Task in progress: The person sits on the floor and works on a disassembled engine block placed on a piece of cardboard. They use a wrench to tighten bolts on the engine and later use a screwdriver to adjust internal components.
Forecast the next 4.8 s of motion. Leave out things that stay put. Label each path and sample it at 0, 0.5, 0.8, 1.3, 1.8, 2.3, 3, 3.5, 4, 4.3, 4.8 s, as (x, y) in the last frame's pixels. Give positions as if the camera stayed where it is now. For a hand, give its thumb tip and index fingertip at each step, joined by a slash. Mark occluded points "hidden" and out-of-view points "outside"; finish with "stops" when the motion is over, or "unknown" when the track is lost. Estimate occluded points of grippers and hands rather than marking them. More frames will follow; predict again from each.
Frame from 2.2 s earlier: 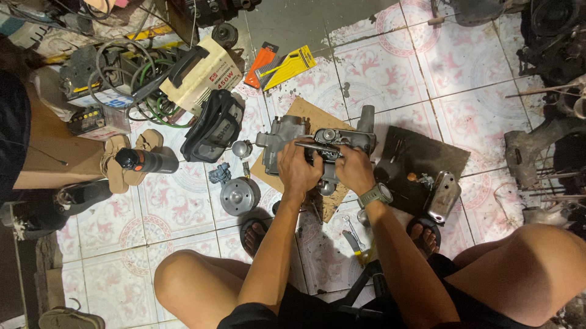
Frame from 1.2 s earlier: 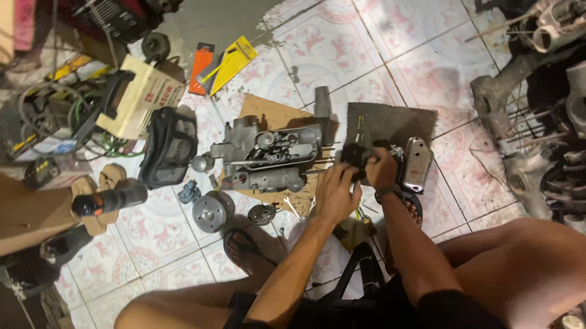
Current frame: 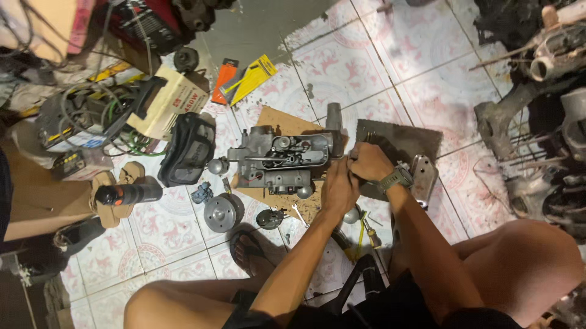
metal T-handle socket wrench: (259, 159) (272, 156) (273, 156) (273, 160) (272, 159) (278, 158) (274, 156) (274, 156) (266, 144) (271, 136) (283, 130)
left hand: (352, 177)/(348, 157) (275, 185)/(262, 172) (273, 167)/(265, 156) (269, 170)/(265, 155) (268, 170)/(264, 156) (268, 171)/(265, 156) (272, 174)/(262, 147) (273, 164)/(275, 158) (268, 152)/(268, 147) (279, 146)/(275, 144) (254, 141)/(254, 126)
right hand: (350, 160)/(355, 160) (298, 166)/(293, 157) (296, 156)/(292, 149) (295, 154)/(291, 150) (292, 154)/(287, 151) (305, 162)/(302, 158) (296, 152)/(293, 150) (295, 155)/(293, 152) (286, 152)/(276, 140) (281, 152)/(277, 139) (284, 148)/(282, 143)

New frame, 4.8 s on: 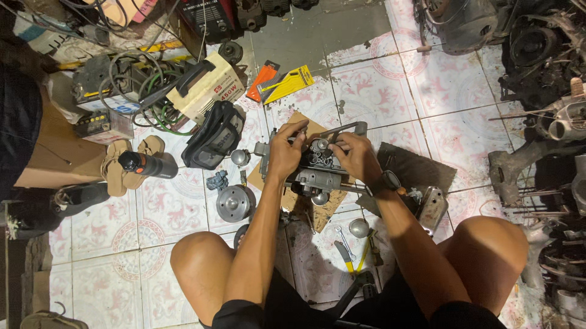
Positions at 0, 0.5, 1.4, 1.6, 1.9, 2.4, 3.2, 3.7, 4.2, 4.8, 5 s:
metal T-handle socket wrench: (334, 131) (335, 135) (335, 142) (337, 141) (333, 148) (333, 143) (337, 146) (341, 145) (339, 144) stops
left hand: (304, 136)/(309, 121) (318, 146)/(323, 132) (325, 145)/(329, 135) (326, 140)/(327, 131) (329, 138)/(328, 131) (327, 146)/(330, 138) (336, 149)/(337, 144) (330, 140)/(341, 139) (329, 139)/(339, 139) (318, 149)/(321, 156) (313, 146)/(312, 152)
right hand: (330, 148)/(329, 143) (330, 149)/(329, 144) (327, 153)/(326, 148) (331, 153)/(327, 148) (330, 152)/(326, 148) (328, 148)/(329, 154) (334, 154)/(327, 146) (334, 157)/(332, 152) (345, 151)/(342, 137) (331, 151)/(341, 145) (329, 151)/(341, 148)

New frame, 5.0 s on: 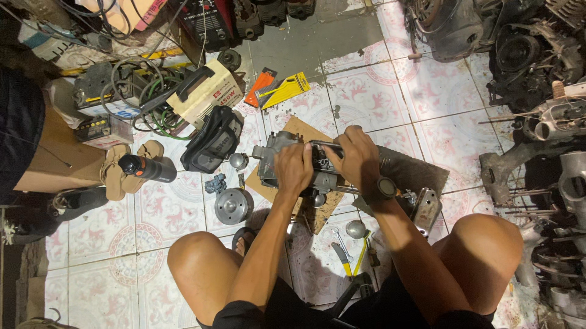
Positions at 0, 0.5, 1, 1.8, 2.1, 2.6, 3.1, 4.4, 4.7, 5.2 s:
metal T-handle socket wrench: (331, 144) (332, 144) (332, 141) (333, 138) (334, 129) (343, 135) (336, 134) (328, 139) stops
left hand: (309, 145)/(308, 151) (301, 153)/(300, 154) (300, 155)/(302, 154) (299, 155)/(302, 155) (299, 156)/(302, 155) (299, 156)/(302, 155) (298, 155)/(301, 155) (287, 156)/(291, 158) (285, 156)/(290, 157) (280, 154)/(286, 154)
right hand: (324, 149)/(336, 146) (325, 146)/(339, 148) (327, 153)/(333, 144) (330, 145)/(333, 144) (331, 139)/(334, 135) (337, 148)/(340, 147) (333, 148)/(334, 148) (315, 141)/(325, 147) (314, 140)/(325, 147) (321, 144)/(332, 148)

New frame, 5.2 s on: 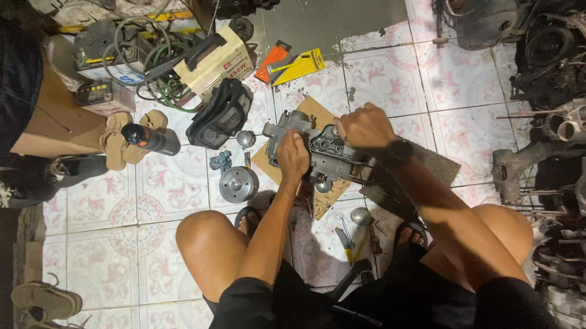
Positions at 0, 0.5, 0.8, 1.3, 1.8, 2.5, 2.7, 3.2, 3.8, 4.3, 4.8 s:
metal T-handle socket wrench: (353, 122) (322, 128) (320, 125) (314, 131) (309, 132) (315, 134) (313, 135) (315, 136) (317, 134) (316, 133) (318, 139)
right hand: (341, 126)/(352, 132) (313, 130)/(323, 134) (309, 128)/(320, 132) (306, 138)/(316, 138) (304, 147)/(316, 145) (308, 141)/(320, 141) (308, 139)/(319, 140) (309, 135)/(315, 139) (311, 136)/(317, 137) (309, 138)/(319, 139) (305, 138)/(318, 139)

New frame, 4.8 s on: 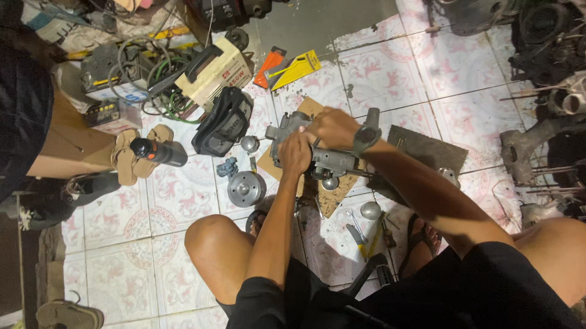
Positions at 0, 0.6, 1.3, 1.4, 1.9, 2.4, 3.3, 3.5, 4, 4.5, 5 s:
metal T-handle socket wrench: (319, 135) (321, 131) (323, 132) (323, 133) (325, 132) (326, 126) (325, 119) (327, 126) (320, 129) stops
grey metal engine block: (321, 146) (314, 144) (311, 139) (310, 139) (308, 138) (308, 137) (313, 139) stops
right hand: (306, 135)/(319, 135) (308, 128)/(318, 127) (309, 127)/(315, 136) (310, 126)/(315, 136) (309, 129)/(315, 140) (314, 119)/(318, 132) (308, 116)/(323, 123) (320, 127)/(327, 133) (304, 146)/(311, 136) (326, 136)/(336, 136) (326, 144)/(336, 144)

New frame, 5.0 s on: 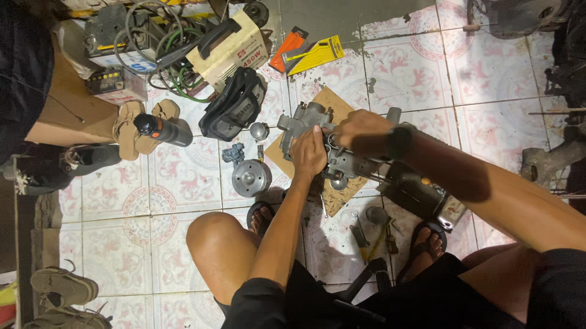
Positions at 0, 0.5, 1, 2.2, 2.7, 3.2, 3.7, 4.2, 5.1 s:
right hand: (345, 145)/(356, 147) (346, 138)/(351, 135) (345, 139)/(353, 144) (344, 141)/(351, 144) (353, 144)/(357, 144) (339, 138)/(349, 142) (336, 144)/(349, 144) (340, 140)/(349, 137) (328, 142)/(339, 140)

